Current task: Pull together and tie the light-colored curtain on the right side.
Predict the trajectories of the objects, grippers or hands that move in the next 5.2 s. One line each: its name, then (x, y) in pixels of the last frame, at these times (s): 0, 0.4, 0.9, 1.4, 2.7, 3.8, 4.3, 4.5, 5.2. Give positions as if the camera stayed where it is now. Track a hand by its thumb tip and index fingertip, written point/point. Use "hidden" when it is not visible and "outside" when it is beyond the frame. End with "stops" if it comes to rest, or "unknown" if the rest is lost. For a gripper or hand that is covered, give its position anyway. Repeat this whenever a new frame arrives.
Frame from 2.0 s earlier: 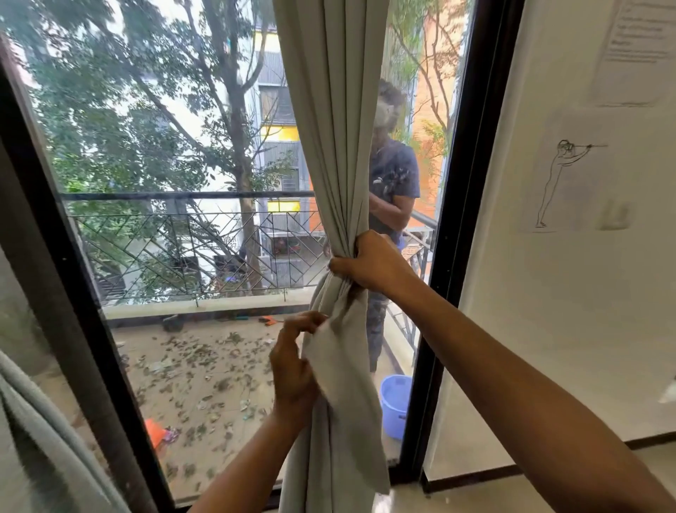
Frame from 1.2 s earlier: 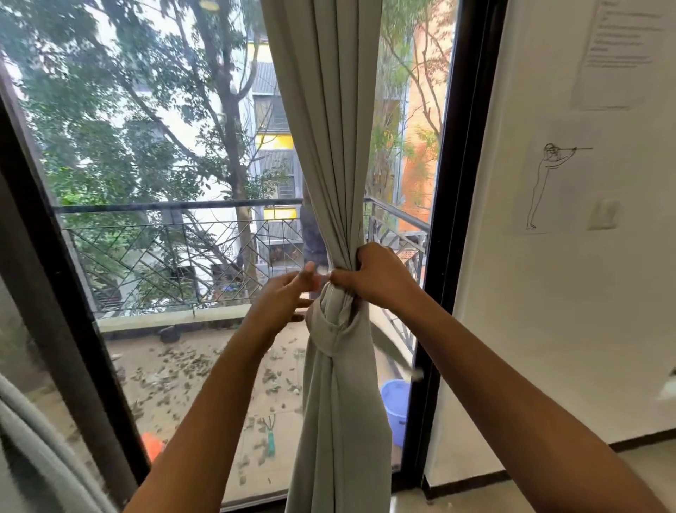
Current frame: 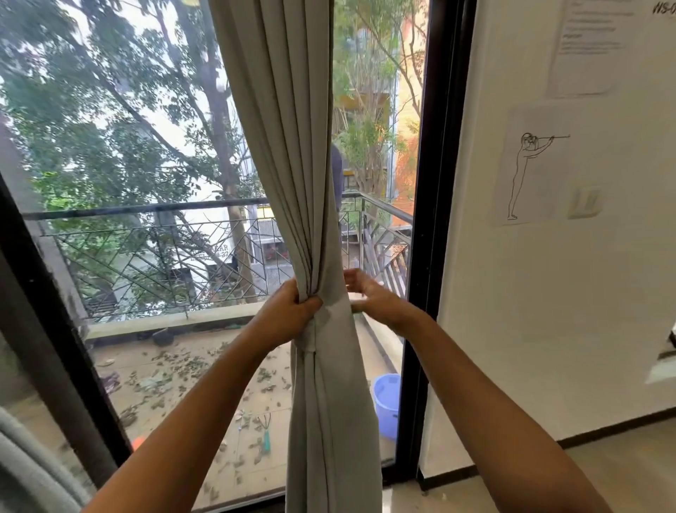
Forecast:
light gray-green curtain: (319, 270) (306, 272) (321, 271) (316, 275) (343, 258) (322, 267) (321, 260) (317, 263) (335, 272)
gray fabric tieback: (306, 338) (350, 332) (371, 328) (336, 338) (297, 315) (324, 319) (333, 299) (343, 294) (342, 311)
left hand: (319, 297)/(327, 288) (300, 297)/(308, 287) (309, 290)/(306, 282) (297, 285)/(309, 290) (291, 315)/(306, 313) (325, 291)/(340, 299) (351, 301)/(306, 269) (337, 289)/(305, 269) (328, 308)/(333, 285)
right hand: (343, 307)/(334, 285) (337, 310)/(329, 310) (345, 311)/(348, 310) (341, 322)/(342, 321) (347, 267)/(353, 270) (342, 290)/(328, 279) (355, 291)/(353, 292) (368, 288)/(369, 291) (359, 294)/(361, 293)

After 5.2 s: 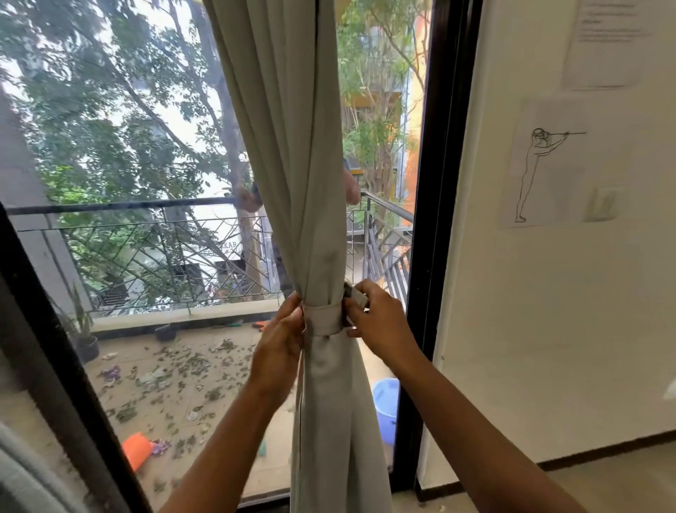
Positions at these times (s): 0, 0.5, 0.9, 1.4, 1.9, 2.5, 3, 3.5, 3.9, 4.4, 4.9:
light gray-green curtain: (318, 275) (313, 275) (312, 272) (308, 275) (302, 274) (288, 273) (288, 269) (289, 270) (288, 268) (274, 268) (271, 272)
gray fabric tieback: (325, 317) (319, 319) (322, 315) (322, 319) (336, 315) (309, 313) (311, 316) (313, 309) (310, 302) (302, 310) (298, 322)
left hand: (308, 314)/(316, 289) (316, 321)/(319, 298) (309, 306)/(291, 315) (341, 325)/(295, 276) (324, 299)/(289, 273) (296, 299)/(286, 276) (300, 297)/(290, 275) (306, 303)/(283, 272) (314, 319)/(295, 296) (303, 314)/(300, 300) (294, 323)/(291, 315)
right hand: (345, 299)/(348, 298) (330, 304)/(329, 302) (342, 299)/(345, 305) (343, 314)/(345, 314) (339, 298)/(351, 291) (313, 345)/(307, 306) (313, 316)/(308, 308) (313, 319)/(306, 290) (315, 289)/(317, 276) (300, 292)/(296, 278) (296, 308)/(292, 313)

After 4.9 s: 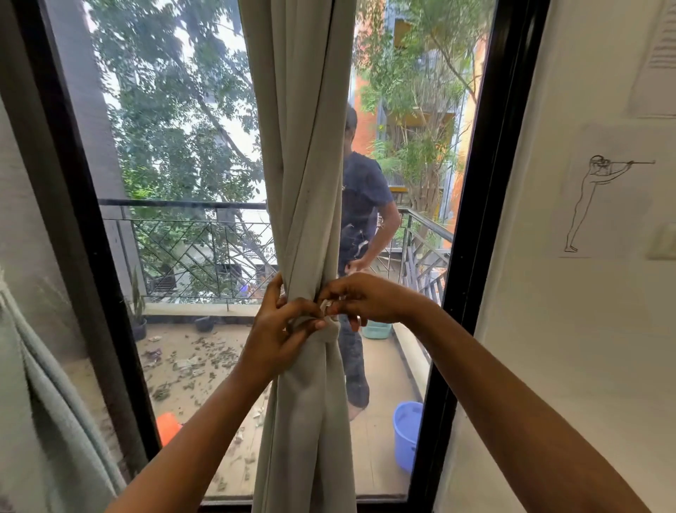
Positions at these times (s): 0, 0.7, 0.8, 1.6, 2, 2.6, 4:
light gray-green curtain: (308, 271) (321, 272) (320, 273) (325, 267) (324, 273) (329, 275) (323, 277)
gray fabric tieback: (327, 320) (342, 326) (341, 328) (345, 317) (338, 308) (340, 306) (334, 309)
left hand: (324, 321)/(322, 312) (330, 313)/(325, 308) (332, 314)/(325, 308) (335, 306)/(335, 297) (345, 300)/(284, 245) (352, 314)/(338, 296) (350, 301)/(323, 287)
right hand: (328, 308)/(323, 312) (345, 307)/(334, 303) (341, 323)/(333, 309) (342, 334)/(352, 307) (349, 315)/(346, 312) (354, 325)/(359, 329) (350, 326)/(365, 341)

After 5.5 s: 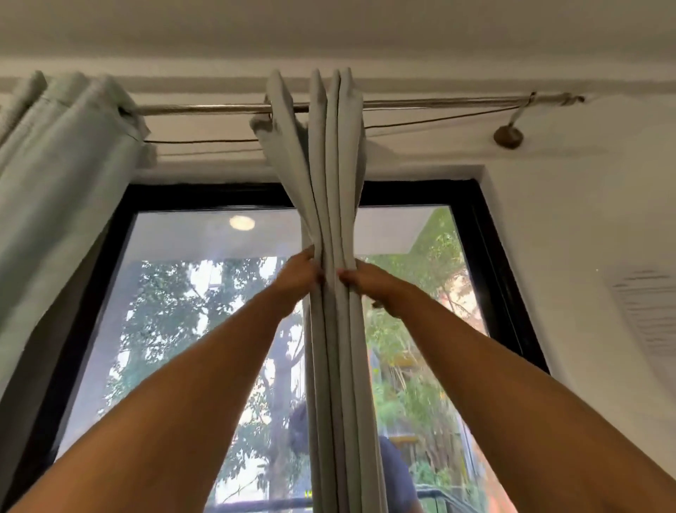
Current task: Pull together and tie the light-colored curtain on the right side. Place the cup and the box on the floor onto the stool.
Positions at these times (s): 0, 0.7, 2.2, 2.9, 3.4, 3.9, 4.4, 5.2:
light gray-green curtain: (334, 296) (336, 448) hidden hidden hidden hidden hidden hidden
left hand: (323, 262)/(331, 254) (321, 470)/(319, 431) unknown
right hand: (337, 268)/(337, 257) (338, 464)/(338, 435) unknown

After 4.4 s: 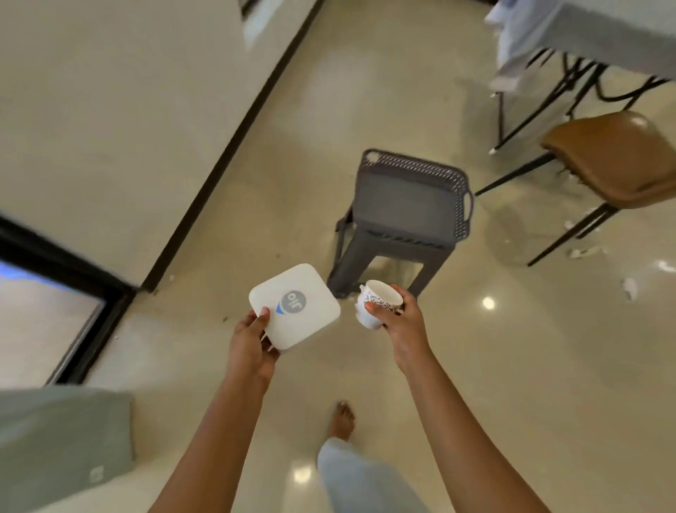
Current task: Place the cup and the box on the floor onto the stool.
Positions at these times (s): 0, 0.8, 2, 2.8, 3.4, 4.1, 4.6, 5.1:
white square Jio box: (295, 305) (394, 190) (390, 179) (389, 185) stops
small white patterned cup: (378, 304) (447, 192) (425, 185) stops
left hand: (267, 310)/(270, 304) (394, 168)/(383, 167) (396, 161)/(382, 142) (377, 170)/(367, 163) outside outside outside outside
right hand: (365, 306)/(384, 287) (437, 187)/(456, 182) (420, 184)/(439, 166) (457, 177)/(465, 170) outside outside outside outside

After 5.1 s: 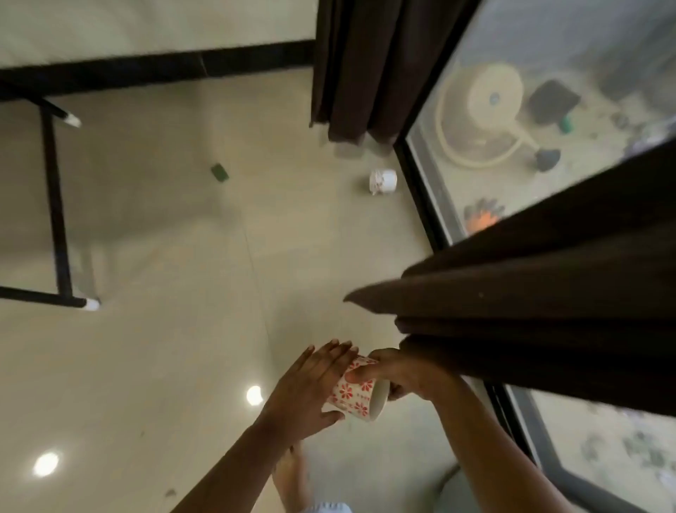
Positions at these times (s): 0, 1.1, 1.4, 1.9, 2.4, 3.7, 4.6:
mug with red flowers: (359, 389) (292, 184) (287, 170) (83, 25) hidden hidden hidden
small white patterned cup: (382, 182) (373, 175) (358, 163) outside hidden hidden hidden
left hand: (348, 422)/(354, 346) (307, 184)/(282, 166) (306, 165)/(278, 150) outside unknown
right hand: (348, 378)/(358, 371) (380, 189)/(380, 163) (348, 183)/(363, 167) outside unknown

